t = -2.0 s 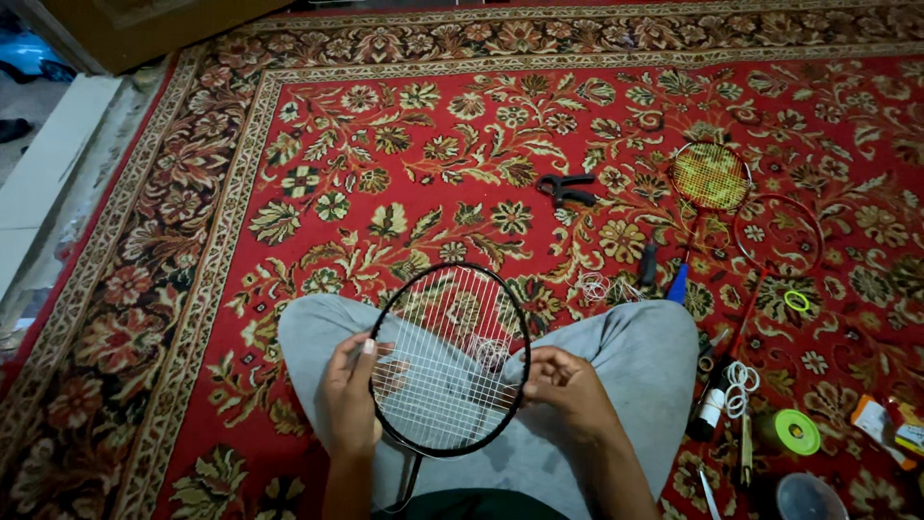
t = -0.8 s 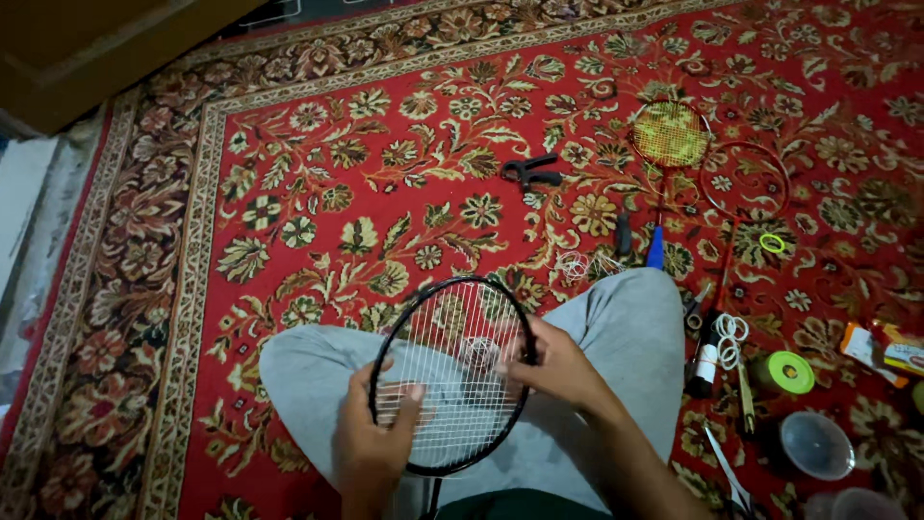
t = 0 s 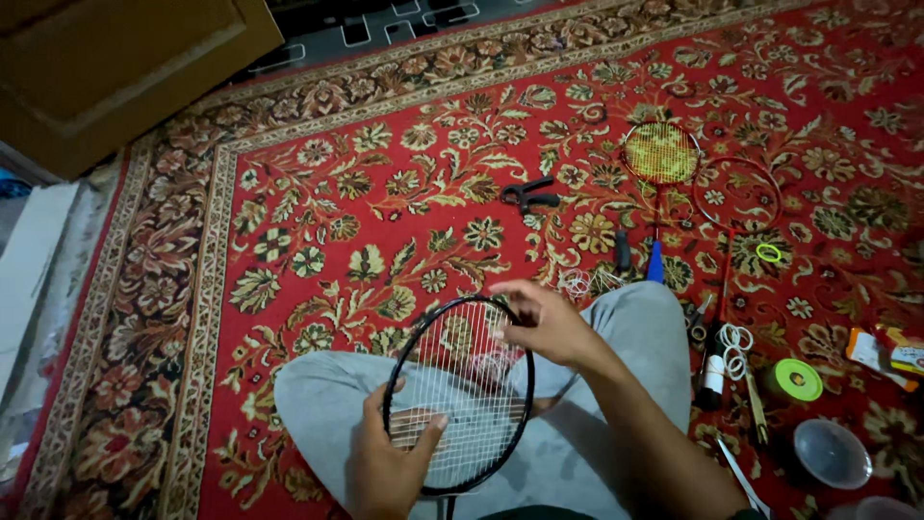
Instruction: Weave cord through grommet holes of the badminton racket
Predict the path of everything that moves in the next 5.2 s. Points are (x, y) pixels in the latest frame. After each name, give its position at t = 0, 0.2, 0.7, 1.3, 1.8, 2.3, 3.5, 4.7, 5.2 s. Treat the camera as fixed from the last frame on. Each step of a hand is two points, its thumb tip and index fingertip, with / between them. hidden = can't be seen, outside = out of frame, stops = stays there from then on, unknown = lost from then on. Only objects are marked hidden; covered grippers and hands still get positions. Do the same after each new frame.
black badminton racket: (459, 396) (462, 399) (468, 395) (475, 398) (476, 400) (475, 402) (484, 425) (479, 405) (479, 404)
white racket cord: (491, 361) (495, 364) (491, 360) (487, 366) (485, 370) (476, 373) (450, 385) (429, 428) (428, 428)
left hand: (442, 415)/(396, 384) (439, 408)/(402, 381) (449, 409)/(409, 386) (455, 416)/(413, 387) (462, 418)/(421, 388) (460, 420)/(408, 376) (439, 414)/(432, 399) (415, 429)/(425, 404) (415, 431)/(427, 407)
right hand: (492, 333)/(486, 293) (496, 328)/(481, 289) (487, 325)/(472, 286) (478, 328)/(464, 302) (469, 330)/(454, 304) (455, 343)/(440, 326) (436, 363)/(426, 355) (425, 419)/(431, 420) (428, 421)/(433, 423)

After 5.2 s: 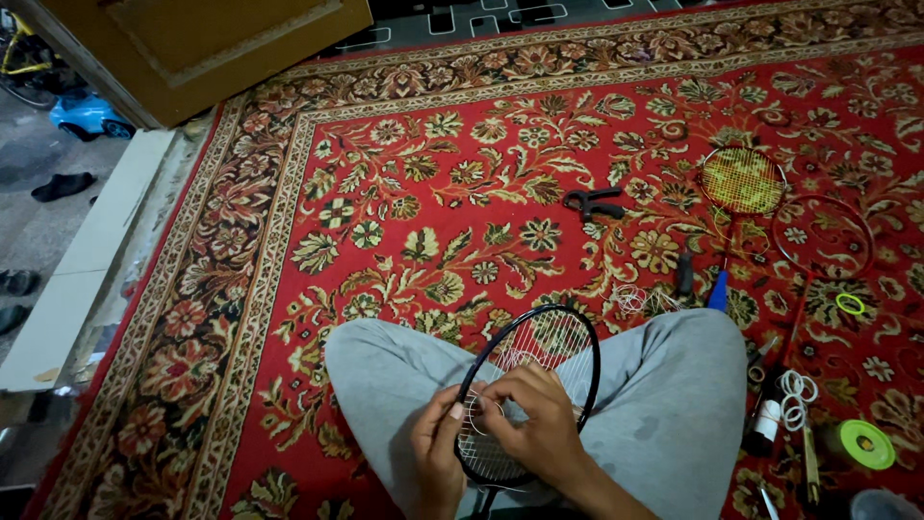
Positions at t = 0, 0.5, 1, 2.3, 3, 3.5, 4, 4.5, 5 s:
black badminton racket: (528, 393) (489, 398) (442, 359) (483, 365) (504, 373) (514, 378) (529, 378) (539, 382) (539, 383)
white racket cord: (475, 406) (523, 370) (540, 377) (558, 398) (548, 386) (533, 381) (526, 371) (531, 362) (531, 357)
left hand: (460, 406)/(473, 386) (440, 332)/(461, 307) (385, 294)/(391, 309) (430, 296)/(430, 308) (446, 312)/(450, 315) (465, 323)/(466, 305) (479, 328)/(483, 296) (499, 336)/(503, 302) (496, 345)/(500, 317)
right hand: (479, 397)/(484, 400) (485, 452)/(477, 450) (664, 334)/(661, 351) (566, 391)/(561, 365) (561, 384)/(558, 352) (566, 377)/(564, 352) (577, 352)/(585, 313) (581, 329)/(581, 292) (577, 326)/(574, 290)

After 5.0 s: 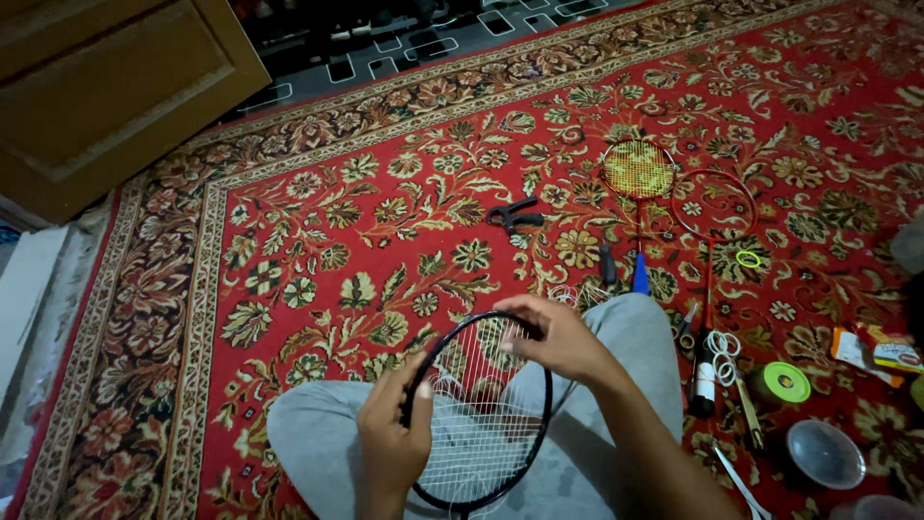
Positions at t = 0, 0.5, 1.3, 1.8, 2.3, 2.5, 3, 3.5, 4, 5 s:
black badminton racket: (476, 410) (479, 412) (484, 416) (481, 420) (488, 422) (486, 423) (489, 421) (487, 412) (493, 415) (506, 416)
white racket cord: (465, 386) (464, 388) (456, 391) (449, 394) (460, 377) (460, 372) (447, 394) (435, 408) stops
left hand: (425, 384)/(426, 354) (422, 386)/(422, 354) (422, 387)/(424, 356) (421, 387)/(426, 360) (457, 374)/(453, 353) (452, 365)/(447, 363) (436, 409)/(429, 381) (435, 417)/(428, 397) (430, 421)/(438, 399) (425, 441)/(445, 410)
right hand: (500, 345)/(492, 310) (489, 341)/(482, 306) (475, 343)/(459, 314) (461, 352)/(448, 327) (461, 358)/(443, 343) (461, 364)/(440, 345) (450, 348)/(441, 342) (454, 412)/(446, 404) (438, 419)/(435, 401) (444, 424)/(435, 411)

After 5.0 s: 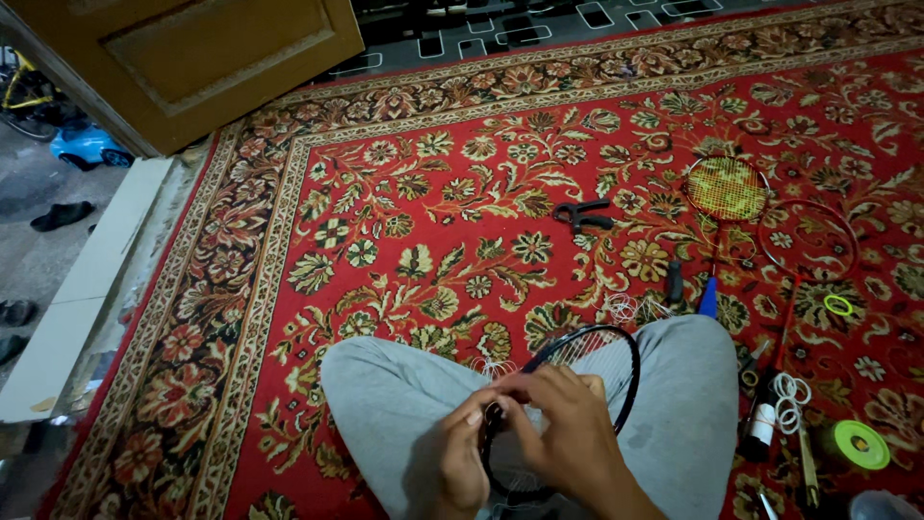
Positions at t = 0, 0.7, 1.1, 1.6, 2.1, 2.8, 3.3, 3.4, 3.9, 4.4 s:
black badminton racket: (560, 407) (488, 369) (476, 364) (480, 365) (460, 363) (469, 365) (447, 361) (449, 364) (462, 362) (456, 361)
white racket cord: (492, 387) (538, 387) (526, 369) (525, 378) (522, 370) (526, 377) (519, 374) (513, 374) (534, 395) (524, 379)
left hand: (474, 415)/(496, 390) (438, 298)/(444, 313) (422, 297)/(420, 306) (432, 301)/(428, 305) (409, 302)/(405, 308) (418, 301)/(414, 311) (391, 300)/(388, 308) (394, 304)/(392, 318) (409, 300)/(406, 310) (399, 299)/(398, 313)
right hand: (502, 400)/(494, 386) (576, 375)/(574, 391) (554, 381)/(548, 368) (545, 382)/(562, 385) (599, 351)/(586, 327) (561, 388)/(543, 374) (613, 325)/(607, 311) (617, 336)/(602, 301) (545, 379)/(541, 364) (598, 344)/(587, 305)

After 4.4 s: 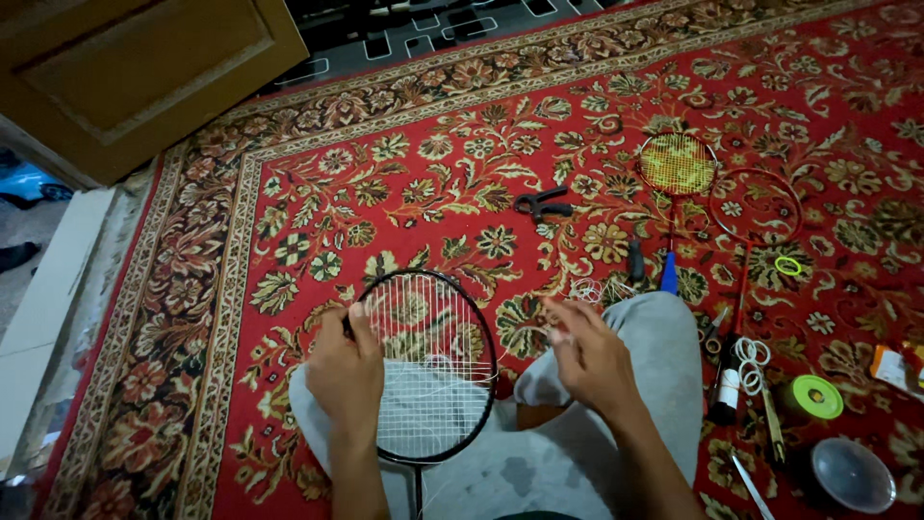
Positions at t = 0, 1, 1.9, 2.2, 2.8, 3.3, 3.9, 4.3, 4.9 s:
black badminton racket: (422, 365) (403, 370) (416, 372) (414, 372) (372, 377) (413, 375) (387, 376) (413, 375) (398, 376)
white racket cord: (491, 376) (486, 362) (489, 365) (491, 375) (541, 343) (490, 380) (508, 340) (491, 406) (481, 370)
left hand: (355, 311)/(357, 325) (331, 316)/(336, 330) (346, 315)/(349, 327) (346, 316)/(347, 328) (294, 328)/(296, 342) (343, 319)/(345, 329) (313, 326)/(317, 337) (341, 321)/(343, 331) (326, 324)/(327, 341)
right hand: (559, 332)/(545, 295) (538, 330)/(533, 331) (515, 355)/(510, 366) (505, 358)/(491, 344) (559, 354)/(550, 299) (501, 383)/(491, 346) (568, 312)/(560, 297) (497, 378)/(488, 366) (570, 325)/(561, 289)

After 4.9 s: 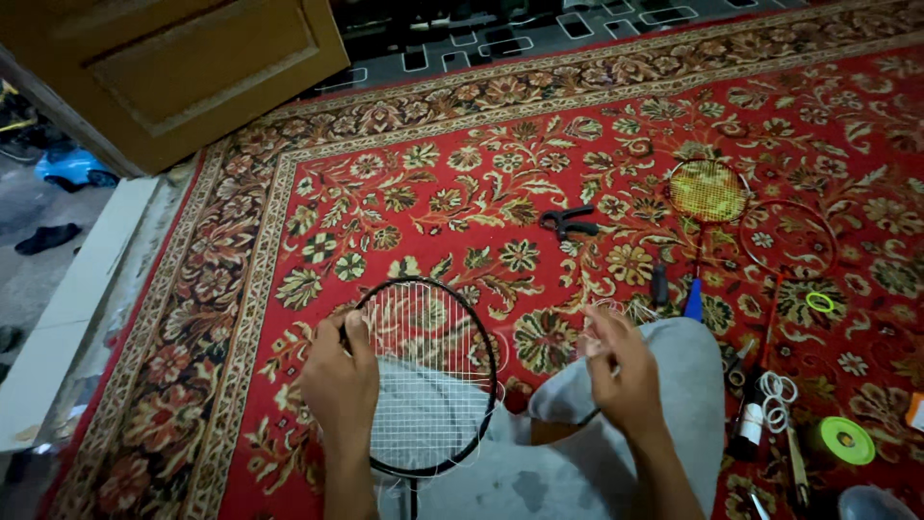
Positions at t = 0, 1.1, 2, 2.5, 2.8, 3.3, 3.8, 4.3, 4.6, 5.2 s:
black badminton racket: (420, 377) (427, 375) (436, 376) (440, 379) (438, 375) (428, 375) (442, 374) (433, 372) (442, 372) (412, 376)
white racket cord: (502, 378) (508, 400) (520, 369) (519, 399) (517, 388) (514, 356) (523, 398) (514, 386) (519, 400) (505, 382)
left hand: (356, 320)/(355, 336) (367, 317)/(366, 325) (375, 316)/(373, 333) (381, 316)/(376, 338) (383, 315)/(377, 321) (369, 315)/(365, 318) (383, 316)/(381, 334) (375, 317)/(372, 328) (382, 316)/(379, 327) (348, 319)/(347, 329)
right hand: (595, 341)/(588, 305) (552, 373)/(540, 333) (574, 359)/(569, 316) (527, 396)/(530, 394) (540, 386)/(550, 382) (589, 357)/(573, 330) (541, 373)/(531, 361) (578, 356)/(576, 317) (526, 385)/(522, 373) (591, 341)/(585, 308)

